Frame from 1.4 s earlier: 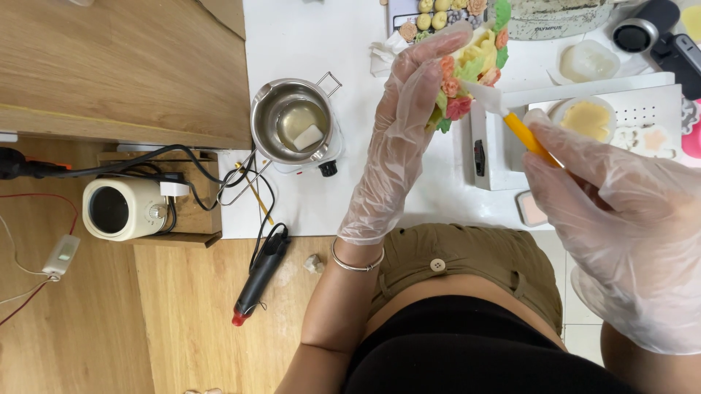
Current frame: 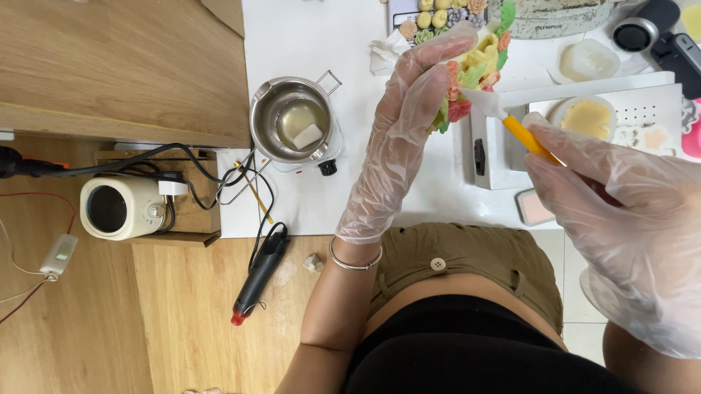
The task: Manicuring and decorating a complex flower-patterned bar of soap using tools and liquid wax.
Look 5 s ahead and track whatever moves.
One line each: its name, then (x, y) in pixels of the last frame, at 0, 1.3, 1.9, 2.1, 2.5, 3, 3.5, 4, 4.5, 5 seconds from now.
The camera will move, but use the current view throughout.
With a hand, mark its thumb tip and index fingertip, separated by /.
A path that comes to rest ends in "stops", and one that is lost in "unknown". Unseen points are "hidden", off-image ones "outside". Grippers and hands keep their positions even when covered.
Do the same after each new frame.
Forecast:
flower-decorated soap bar: (473, 70) (459, 76) (468, 84) (458, 80) (459, 97) stops
yellow-handled craft spatula: (524, 135) (512, 139) (517, 134) (562, 119) (543, 111) (523, 109) (526, 115) (527, 115) (524, 110) (517, 109)
left hand: (437, 76)/(463, 59) (419, 76)/(451, 64) (429, 87)/(450, 67) (457, 105)/(436, 41) (474, 130)/(451, 64) (477, 129)/(457, 77) (485, 130)/(457, 81) stops
right hand: (532, 172)/(546, 132) (519, 167)/(531, 134) (522, 157)/(539, 124) (566, 153)/(574, 120) (562, 129)/(534, 71) (545, 124)/(519, 91) (556, 129)/(511, 84) (557, 139)/(512, 88) (544, 134)/(519, 85) (532, 133)/(509, 78)

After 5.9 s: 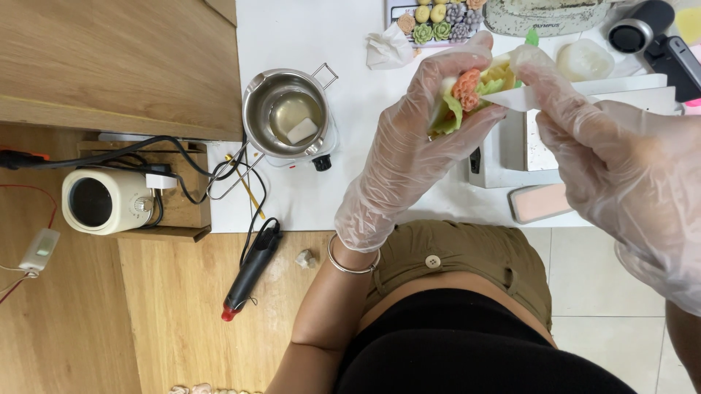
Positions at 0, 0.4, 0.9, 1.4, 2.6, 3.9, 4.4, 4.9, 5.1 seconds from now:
flower-decorated soap bar: (478, 90) (477, 89) (479, 90) (479, 91) (497, 68) (455, 102) stops
yellow-handled craft spatula: (540, 102) (539, 101) (542, 103) (540, 102) (655, 80) (494, 103) (499, 103) (497, 97) (496, 96)
left hand: (502, 119)/(477, 72) (501, 116)/(478, 72) (504, 118)/(482, 71) (502, 115)/(483, 71) (455, 91)/(450, 39) (474, 136)/(447, 72) stops
right hand: (548, 119)/(530, 64) (546, 116)/(524, 62) (553, 118)/(531, 74) (556, 127)/(527, 66) (648, 86)/(622, 40) (495, 108)/(483, 62) (506, 106)/(504, 85) (528, 90)/(508, 86) (502, 99)/(505, 86)

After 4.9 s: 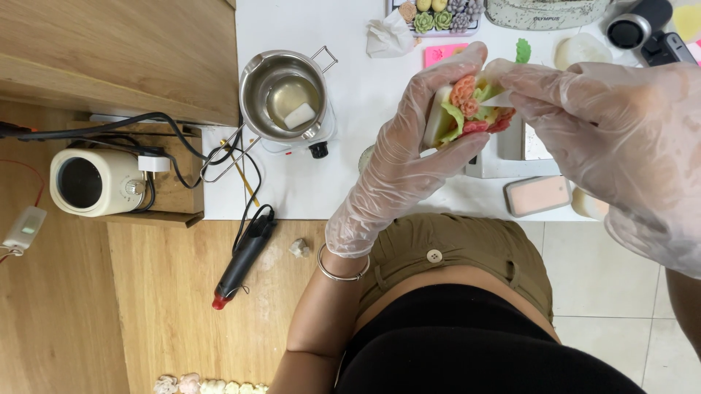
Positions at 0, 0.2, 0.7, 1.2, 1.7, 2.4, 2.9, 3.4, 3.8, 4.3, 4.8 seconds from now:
flower-decorated soap bar: (470, 105) (469, 105) (471, 105) (470, 102) (473, 102) (472, 96) (476, 96) (475, 92) (476, 92) (477, 93) (478, 101)
left hand: (484, 141)/(467, 75) (484, 140)/(465, 74) (484, 140)/(468, 73) (482, 137)/(462, 73) (485, 141)/(465, 75) (484, 136)/(464, 72) (488, 138)/(464, 74) (490, 130)/(462, 70) (491, 130)/(462, 69) (491, 128)/(464, 66) (495, 133)/(474, 78)
right hand: (545, 94)/(524, 89) (517, 102)/(521, 88) (524, 94)/(520, 88) (547, 100)/(518, 85) (541, 109)/(522, 92) (527, 102)/(511, 84) (523, 101)/(506, 76) (530, 99)/(510, 73) (522, 96)/(510, 65) (553, 96)/(509, 68) (532, 99)/(511, 76)

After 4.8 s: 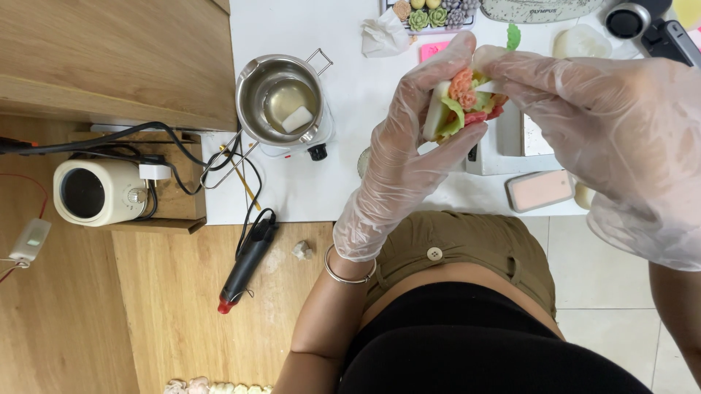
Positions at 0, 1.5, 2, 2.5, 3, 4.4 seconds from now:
flower-decorated soap bar: (464, 98) (433, 101) (390, 118) (329, 126) (256, 190) (168, 218)
yellow-handled craft spatula: (502, 86) (466, 152) (440, 152) (430, 153) stops
left hand: (483, 129)/(459, 75) (392, 117)/(382, 78) (359, 147)/(337, 106) (322, 163)/(283, 123) (248, 222)/(224, 194) (153, 256)/(142, 230)
right hand: (518, 94)/(497, 72) (464, 156)/(466, 159) (435, 155)/(441, 145) (444, 102)/(445, 101) (393, 80)/(395, 63) (450, 183)/(475, 185)

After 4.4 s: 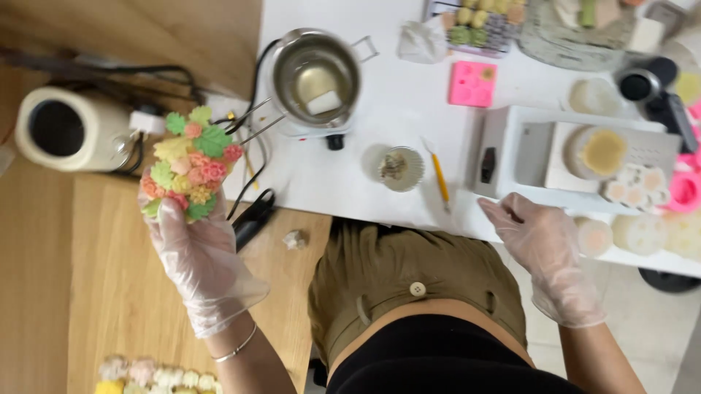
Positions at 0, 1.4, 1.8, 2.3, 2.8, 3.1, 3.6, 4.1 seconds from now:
flower-decorated soap bar: (189, 165) (192, 240) (259, 228) (267, 197) (271, 170) (257, 180) (253, 180) (267, 165)
long gold spoon: (245, 155) (211, 164) (251, 194) (362, 201) (404, 82) (370, 44) (354, 40) (378, 29)
left hand: (165, 202)/(153, 170) (190, 287)/(157, 256) (248, 271)/(215, 226) (259, 252)/(227, 196) (272, 214)/(232, 171) (257, 217)/(220, 188) (252, 217)/(216, 187) (265, 200)/(230, 171)
right hand: (474, 211)/(495, 219) (244, 217)/(221, 197) (270, 209)/(263, 185) (342, 182)/(337, 159) (401, 59)/(396, 74) (380, 26)/(377, 34) (367, 9)/(359, 23) outside/(388, 17)

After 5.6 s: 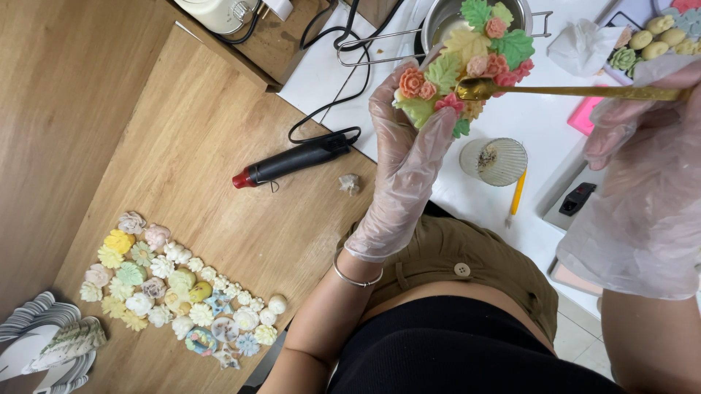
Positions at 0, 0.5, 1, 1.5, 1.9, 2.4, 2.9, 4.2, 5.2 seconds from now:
flower-decorated soap bar: (464, 68) (462, 67) (462, 69) (458, 68) (457, 68) (456, 65) (455, 59) (452, 63) (422, 54)
left hand: (445, 120)/(409, 67) (444, 117)/(408, 69) (439, 117)/(407, 65) (433, 119)/(398, 64) (428, 115)/(398, 69) (407, 96)/(400, 62) (432, 111)/(401, 63) (433, 111)/(406, 61) (384, 91)/(371, 65)

